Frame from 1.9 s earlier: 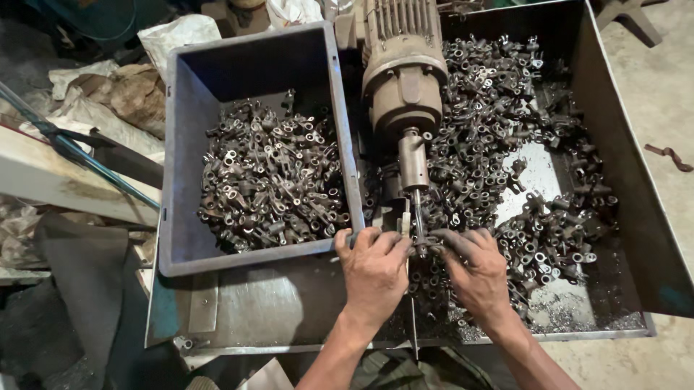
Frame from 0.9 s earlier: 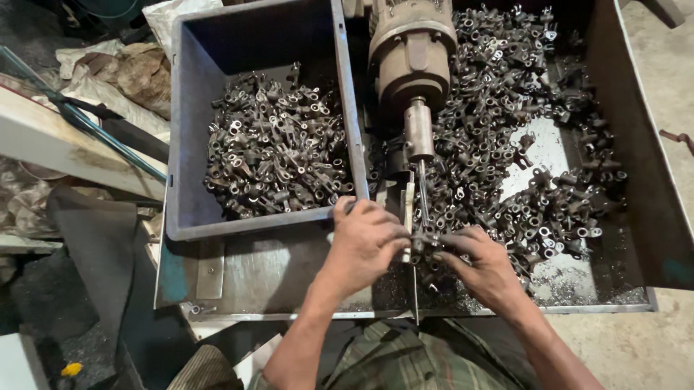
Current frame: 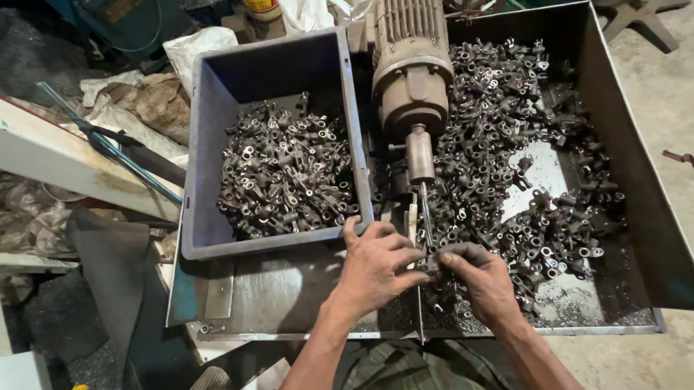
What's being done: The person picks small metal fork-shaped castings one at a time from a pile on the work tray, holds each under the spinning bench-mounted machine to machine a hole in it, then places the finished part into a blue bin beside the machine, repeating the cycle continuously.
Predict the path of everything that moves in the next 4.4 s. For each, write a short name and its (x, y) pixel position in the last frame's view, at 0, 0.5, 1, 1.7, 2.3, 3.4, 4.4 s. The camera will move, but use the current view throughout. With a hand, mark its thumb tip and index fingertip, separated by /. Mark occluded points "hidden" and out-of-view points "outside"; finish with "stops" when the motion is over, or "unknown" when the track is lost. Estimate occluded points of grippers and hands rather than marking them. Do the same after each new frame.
small metal fork casting: (432, 265) (428, 252) (428, 246) (428, 238) (421, 236) hidden hidden
small metal fork casting: hidden hidden hidden hidden hidden (528, 214) (427, 233)
left hand: (426, 282)/(422, 258) (412, 261)/(415, 247) (414, 253)/(414, 236) (415, 248)/(417, 229) (416, 251)/(411, 224) (397, 240)/(388, 221) (415, 241)/(414, 230)
right hand: (449, 257)/(441, 252) (443, 257)/(438, 245) (443, 248)/(440, 237) (444, 243)/(441, 228) (437, 238)/(436, 225) (522, 224)/(535, 213) (446, 239)/(441, 218)

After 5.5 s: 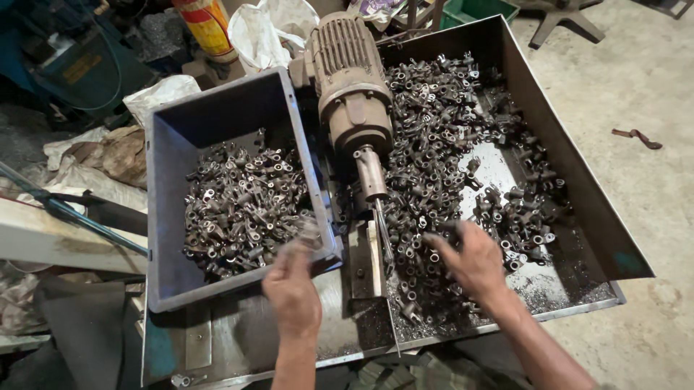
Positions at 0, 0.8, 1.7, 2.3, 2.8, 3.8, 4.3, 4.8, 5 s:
small metal fork casting: hidden (393, 266) (390, 243) (392, 275) hidden hidden hidden hidden hidden
small metal fork casting: hidden hidden hidden hidden hidden (403, 269) (394, 260) (389, 249) (388, 243)
left hand: (302, 244)/(309, 238) (384, 278)/(377, 263) (379, 254)/(376, 243) (376, 282)/(375, 275) (327, 247)/(323, 236) (391, 289)/(375, 263) (384, 270)/(383, 264) (379, 259)/(375, 246) (380, 254)/(376, 246)
right hand: (429, 239)/(446, 228) (415, 269)/(407, 253) (411, 243)/(406, 222) (409, 277)/(406, 253) (444, 251)/(458, 231) (416, 255)/(409, 259) (412, 253)/(406, 251) (397, 244)/(408, 263) (391, 228)/(392, 257)

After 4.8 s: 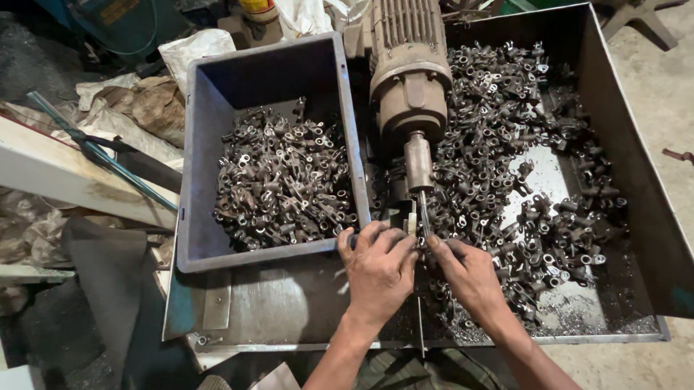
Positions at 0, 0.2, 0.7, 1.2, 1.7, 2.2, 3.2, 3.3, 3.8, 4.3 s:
small metal fork casting: (424, 245) (424, 238) (425, 237) (423, 241) (421, 262) hidden hidden hidden hidden hidden
small metal fork casting: hidden hidden hidden hidden hidden (471, 235) (428, 263) (429, 264) (430, 260) (433, 250)
left hand: (414, 254)/(413, 240) (416, 249)/(414, 240) (412, 247)/(414, 238) (413, 247)/(412, 238) (404, 272)/(405, 263) (422, 270)/(395, 223) (420, 272)/(408, 237) (420, 272)/(410, 239) (419, 268)/(417, 250) (409, 254)/(409, 235)
right hand: (433, 240)/(439, 260) (429, 222)/(423, 252) (436, 214)/(410, 232) (433, 217)/(410, 238) (460, 237)/(463, 262) (480, 245)/(483, 237) (440, 265)/(437, 252) (440, 264)/(437, 250) (443, 271)/(442, 253) (446, 253)/(449, 248)

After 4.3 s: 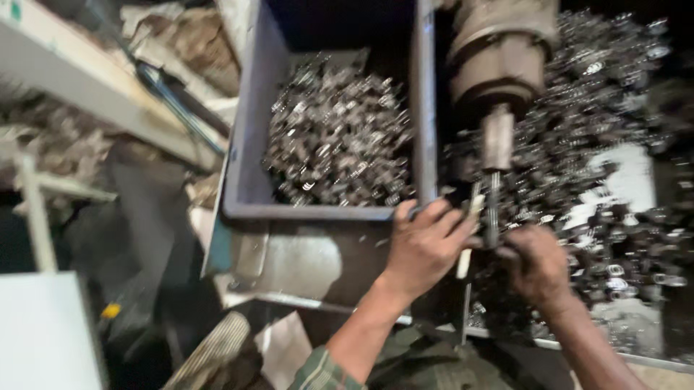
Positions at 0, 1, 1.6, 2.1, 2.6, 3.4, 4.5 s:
small metal fork casting: (490, 238) (495, 221) (485, 218) (476, 229) (474, 229) (383, 180) hidden
small metal fork casting: hidden hidden hidden hidden hidden (639, 259) (487, 256)
left hand: (465, 238)/(470, 218) (331, 161)/(384, 136) (480, 227)/(478, 205) (465, 233)/(468, 220) (462, 230)/(467, 221) (347, 169)/(373, 171) (481, 279)/(451, 209)
right hand: (500, 244)/(506, 239) (508, 219)/(510, 214) outside/(642, 189) outside/(673, 205) outside/(667, 214) (628, 260)/(634, 248) (513, 266)/(512, 250)

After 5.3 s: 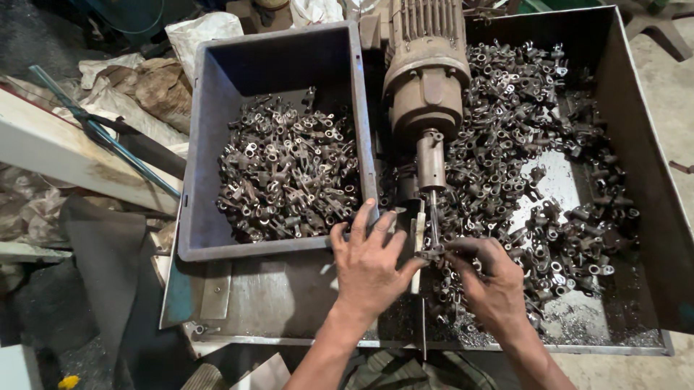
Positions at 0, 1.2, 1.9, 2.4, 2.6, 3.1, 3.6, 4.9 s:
small metal fork casting: (433, 253) (355, 230) hidden hidden hidden hidden hidden hidden
small metal fork casting: hidden hidden (523, 230) (432, 265) (432, 263) (433, 249) (433, 242) hidden
left hand: (423, 264)/(401, 236) (357, 241)/(357, 227) (425, 276)/(402, 236) (421, 278)/(410, 238) (422, 273)/(410, 238) (419, 258)/(412, 231) (421, 251)/(422, 238) (409, 258)/(400, 238)
right hand: (455, 258)/(453, 245) (471, 261)/(494, 243) (534, 236)/(535, 223) (456, 270)/(455, 257) (453, 270)/(452, 259) (457, 254)/(459, 245) (452, 244)/(455, 232) (510, 256)/(501, 229)

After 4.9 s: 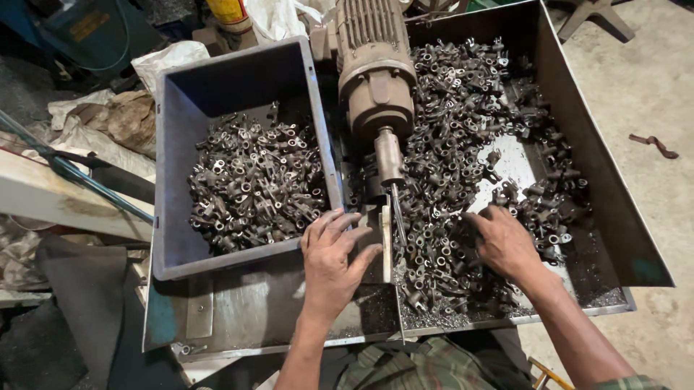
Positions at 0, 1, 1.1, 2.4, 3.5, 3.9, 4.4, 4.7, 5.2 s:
small metal fork casting: hidden (419, 277) (414, 272) (402, 236) hidden hidden hidden hidden hidden
small metal fork casting: hidden hidden hidden hidden hidden (481, 224) (406, 253) stops
left hand: (378, 250)/(368, 231) (407, 289)/(378, 238) (405, 283)/(379, 238) (390, 245)/(387, 226) (380, 252)/(369, 236) (397, 266)/(376, 242) (400, 269)/(381, 240) (397, 265)/(384, 236) (393, 258)/(390, 246)
right hand: (480, 238)/(469, 214) (438, 286)/(421, 264) (432, 274)/(417, 255) (421, 237)/(413, 227) (473, 227)/(486, 220) (476, 229)/(479, 225) (428, 251)/(423, 241) (423, 252)/(418, 245) (422, 266)/(419, 244)

